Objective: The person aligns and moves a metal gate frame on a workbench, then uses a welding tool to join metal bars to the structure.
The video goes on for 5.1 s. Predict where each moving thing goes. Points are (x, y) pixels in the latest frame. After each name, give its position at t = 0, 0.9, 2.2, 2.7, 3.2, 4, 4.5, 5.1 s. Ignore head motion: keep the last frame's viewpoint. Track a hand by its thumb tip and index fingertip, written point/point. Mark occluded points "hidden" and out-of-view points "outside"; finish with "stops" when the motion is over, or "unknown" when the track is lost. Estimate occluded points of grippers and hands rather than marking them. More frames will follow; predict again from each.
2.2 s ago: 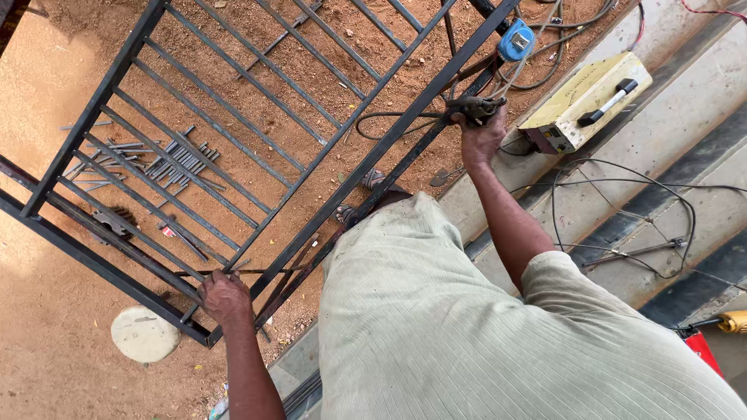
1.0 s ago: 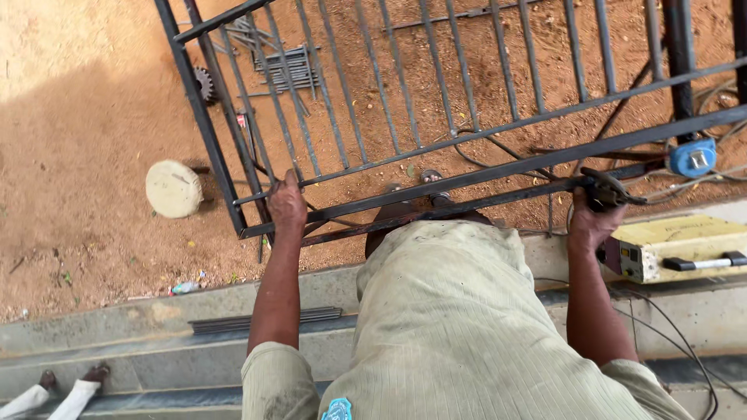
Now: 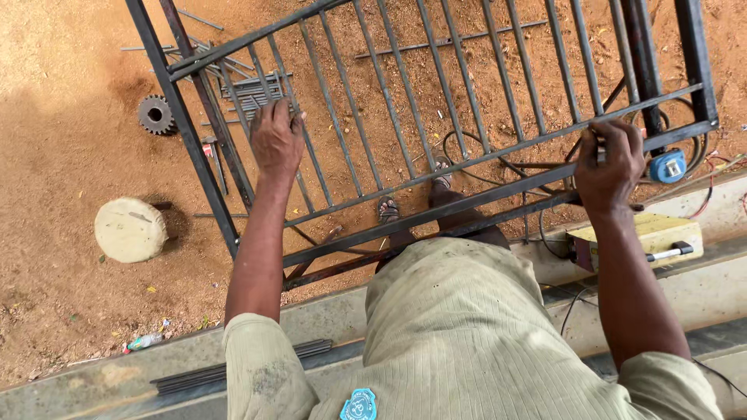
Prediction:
barred metal gate panel: (414, 93) (421, 100) hidden (411, 114) (409, 102) (433, 93) (442, 90) (446, 90)
left hand: (303, 117)/(286, 102) (297, 30)/(297, 23) unknown
right hand: (588, 133)/(594, 129) outside unknown

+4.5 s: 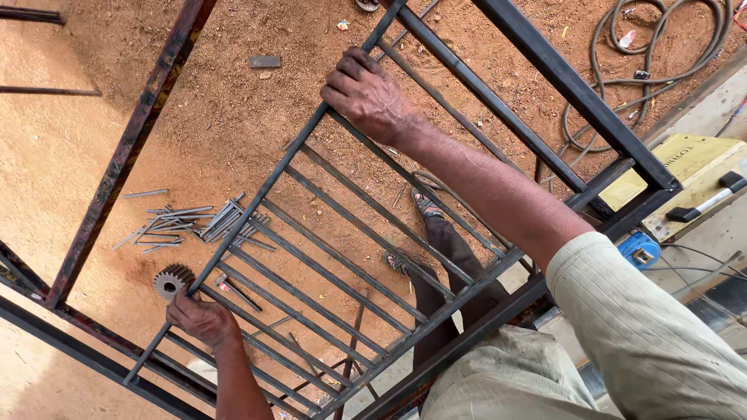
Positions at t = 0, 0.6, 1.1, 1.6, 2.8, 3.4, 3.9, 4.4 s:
barred metal gate panel: (356, 239) (367, 225) (368, 232) (366, 227) (365, 226) (362, 228) (340, 248) (322, 275)
left hand: (192, 297)/(186, 290) (190, 293)/(186, 288) (191, 300)/(183, 291) (189, 298)/(184, 287) (189, 293)/(186, 287) (189, 295)/(184, 289) (196, 282)/(182, 274) (205, 274)/(190, 269)
right hand: (334, 98)/(326, 90) (339, 101)/(333, 94) (338, 100)/(328, 90) (337, 100)/(324, 88) (333, 96)/(325, 90) (329, 103)/(321, 93) (334, 100)/(323, 102) (224, 313)/(214, 322)

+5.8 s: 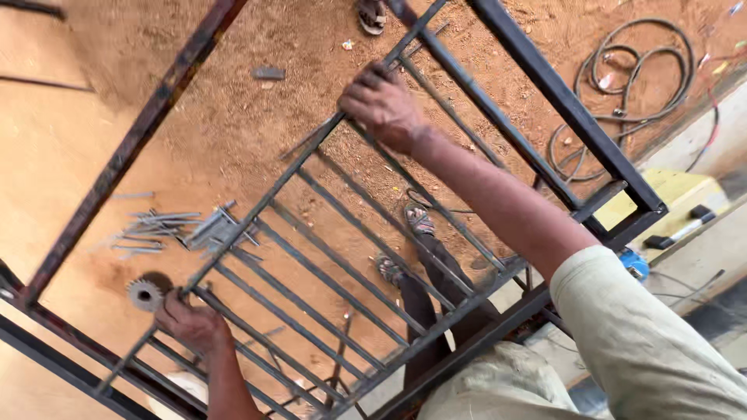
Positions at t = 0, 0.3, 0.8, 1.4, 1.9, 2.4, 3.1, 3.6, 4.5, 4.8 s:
barred metal gate panel: (344, 257) (348, 245) (348, 266) (341, 271) (346, 269) (353, 258) (355, 229) (322, 247) stops
long metal rod: hidden hidden hidden hidden (311, 141) (309, 135) (290, 140) (264, 51) hidden hidden
left hand: (185, 300)/(177, 291) (186, 303)/(178, 293) (194, 296)/(187, 291) (192, 290)/(187, 289) (193, 287)/(181, 288) (189, 296)/(184, 284) (218, 280)/(207, 265) (221, 263)/(201, 248) (340, 389)/(326, 378) (343, 392)/(333, 382)
right hand: (355, 106)/(342, 102) (353, 113)/(347, 107) (357, 110)/(357, 109) (360, 109)/(359, 107) (364, 110)/(365, 104) (369, 97)/(363, 77) (384, 79)/(376, 27) (381, 82)/(372, 36) (461, 370)/(452, 358) (489, 415)/(482, 405)

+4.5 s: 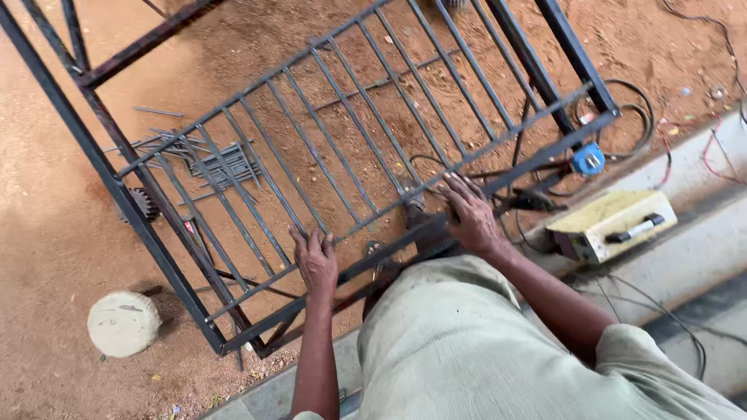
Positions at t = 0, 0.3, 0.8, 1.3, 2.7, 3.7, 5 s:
short metal bars: hidden hidden hidden hidden hidden (180, 389) (231, 285)
left hand: (329, 236)/(317, 232) (327, 250)/(320, 241) (319, 252)/(317, 241) (333, 272)/(316, 259) outside outside (314, 398)/(312, 404)
right hand: (447, 204)/(442, 185) (462, 254)/(458, 239) (468, 270)/(466, 258) (444, 240)/(436, 232) (281, 391)/(273, 395) (229, 362)/(230, 356) (245, 280)/(241, 273)

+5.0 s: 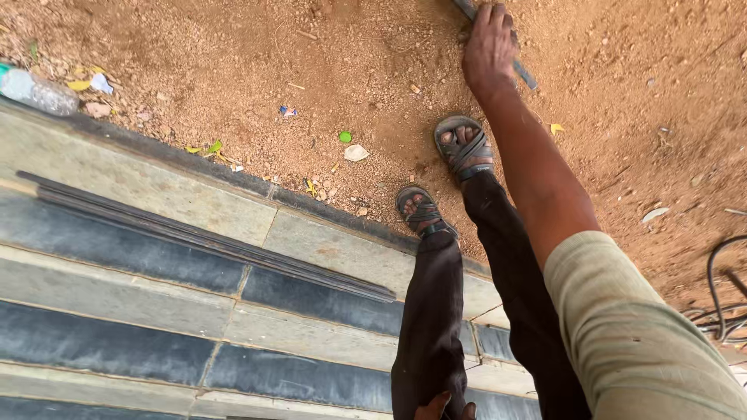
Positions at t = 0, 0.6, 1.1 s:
short metal bars: (496, 44) (490, 265) outside
left hand: (468, 395)/(446, 384) outside outside
right hand: (475, 36)/(490, 12) (472, 256)/(478, 241) outside

